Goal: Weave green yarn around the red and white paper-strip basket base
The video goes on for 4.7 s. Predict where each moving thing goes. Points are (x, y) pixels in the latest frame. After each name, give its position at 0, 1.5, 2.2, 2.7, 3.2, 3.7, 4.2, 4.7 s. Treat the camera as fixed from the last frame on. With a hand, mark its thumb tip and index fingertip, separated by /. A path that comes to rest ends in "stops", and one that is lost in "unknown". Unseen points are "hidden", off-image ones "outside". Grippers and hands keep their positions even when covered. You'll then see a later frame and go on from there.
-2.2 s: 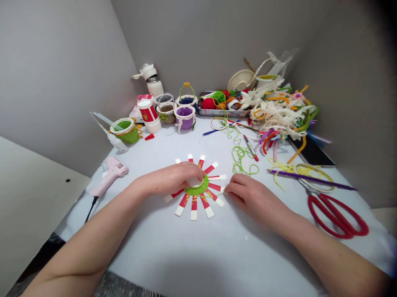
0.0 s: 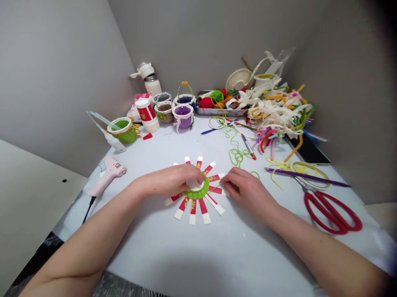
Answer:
red and white paper-strip basket base: (196, 187) (190, 181) (198, 187) (199, 186) (194, 182) (191, 184) (193, 186) (196, 186)
left hand: (188, 185)/(204, 187) (182, 181)/(199, 182) (190, 189)/(203, 193) (199, 191)/(208, 183) (184, 181)/(200, 182) (183, 184)/(197, 185) (187, 185)/(198, 187) (198, 193)/(203, 186)
right hand: (226, 182)/(222, 188) (229, 203)/(229, 216) (226, 181)/(222, 186) (224, 179)/(219, 182) (228, 181)/(219, 183) (234, 205)/(235, 218) (227, 189)/(224, 196) (224, 178)/(220, 183)

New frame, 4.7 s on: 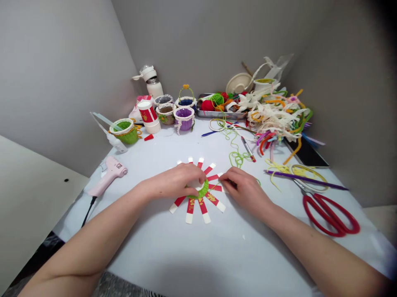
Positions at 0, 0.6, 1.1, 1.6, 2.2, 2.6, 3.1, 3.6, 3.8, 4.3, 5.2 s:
red and white paper-strip basket base: (196, 187) (191, 180) (195, 183) (198, 187) (198, 185) (193, 182) (191, 186) (196, 188) (198, 189) (199, 185) (199, 185)
left hand: (199, 194)/(203, 187) (185, 180)/(198, 183) unknown
right hand: (225, 180)/(220, 184) (228, 184)/(218, 188) (229, 200)/(230, 211) (227, 180)/(220, 182) (225, 181)/(218, 183) (227, 185)/(220, 190) (230, 208)/(231, 221) (225, 183)/(220, 188) (225, 181)/(221, 185) (225, 180)/(220, 184) (228, 182)/(225, 188)

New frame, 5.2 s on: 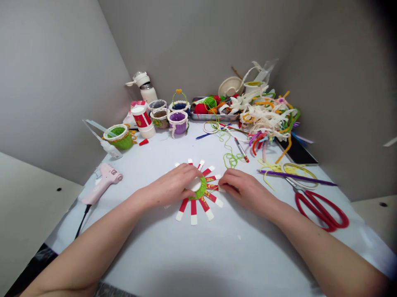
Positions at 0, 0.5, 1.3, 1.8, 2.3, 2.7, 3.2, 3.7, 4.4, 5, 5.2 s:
left hand: (194, 193)/(203, 183) (182, 187)/(198, 186) (196, 196)/(203, 190) (195, 192)/(201, 180) (184, 184)/(198, 182) (183, 185)/(197, 182) (199, 197)/(203, 191) (188, 187)/(200, 181) (185, 186)/(196, 183) (199, 195)/(204, 187) (197, 193)/(202, 182)
right hand: (223, 183)/(220, 189) (227, 208)/(227, 221) (217, 182)/(214, 186) (217, 182)/(214, 186) (223, 202)/(221, 212) (226, 203)/(225, 213) (219, 185)/(218, 191) (221, 186)/(214, 191) (226, 196)/(226, 205) (220, 184)/(218, 188) (221, 183)/(218, 188)

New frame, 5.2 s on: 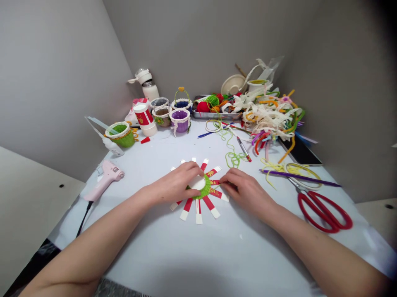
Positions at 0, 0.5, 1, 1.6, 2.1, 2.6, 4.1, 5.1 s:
left hand: (199, 192)/(204, 181) (186, 184)/(199, 183) (187, 185)/(199, 183) (199, 196)/(205, 186) (191, 185)/(201, 179) (185, 183)/(198, 184) (195, 191)/(206, 183) (186, 186)/(199, 186)
right hand: (223, 183)/(220, 187) (227, 196)/(224, 205) (233, 200)/(233, 210) (223, 180)/(219, 185) (225, 181)/(220, 185) (231, 202)/(230, 214) (223, 181)/(219, 186) (230, 199)/(225, 210)

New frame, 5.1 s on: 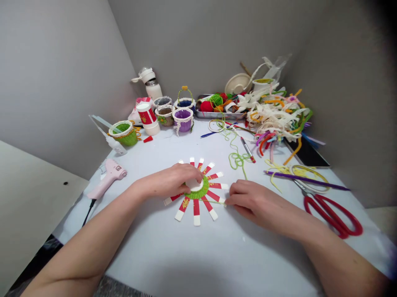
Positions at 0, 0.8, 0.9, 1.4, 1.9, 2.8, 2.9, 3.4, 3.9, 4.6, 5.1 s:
left hand: (188, 186)/(201, 187) (190, 187)/(203, 188) (190, 188)/(203, 191) (202, 196)/(209, 185) (189, 186)/(204, 185) (190, 187)/(204, 184) (190, 187)/(204, 185) (190, 189)/(205, 189) (200, 192)/(207, 180) (186, 186)/(202, 183) (193, 193)/(209, 197)
right hand: (232, 201)/(227, 212) (232, 193)/(229, 203) (228, 186)/(226, 194) (224, 182)/(222, 188) (228, 188)/(220, 192) (234, 193)/(232, 202) (235, 188)/(229, 195) (225, 181)/(224, 186) (226, 181)/(222, 185) (235, 205)/(235, 219) (225, 186)/(223, 192)

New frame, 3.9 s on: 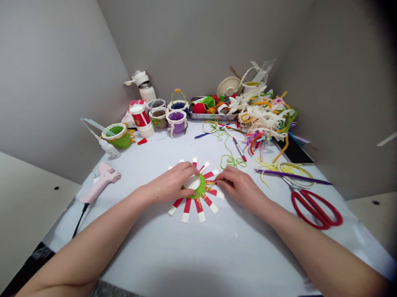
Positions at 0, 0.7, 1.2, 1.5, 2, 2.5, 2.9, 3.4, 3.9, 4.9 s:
left hand: (195, 191)/(201, 180) (181, 186)/(196, 183) (188, 192)/(203, 196) (199, 195)/(204, 190) (185, 182)/(198, 180) (186, 185)/(197, 183) (185, 184)/(199, 188) (197, 188)/(202, 178) (185, 184)/(199, 182) (190, 188)/(201, 191)
right hand: (219, 180)/(216, 184) (228, 203)/(228, 216) (218, 185)/(216, 191) (218, 185)/(215, 190) (220, 190)/(214, 196) (225, 200)/(225, 209) (217, 179)/(215, 184) (217, 181)/(213, 185) (223, 201)/(218, 211) (220, 180)/(218, 185)

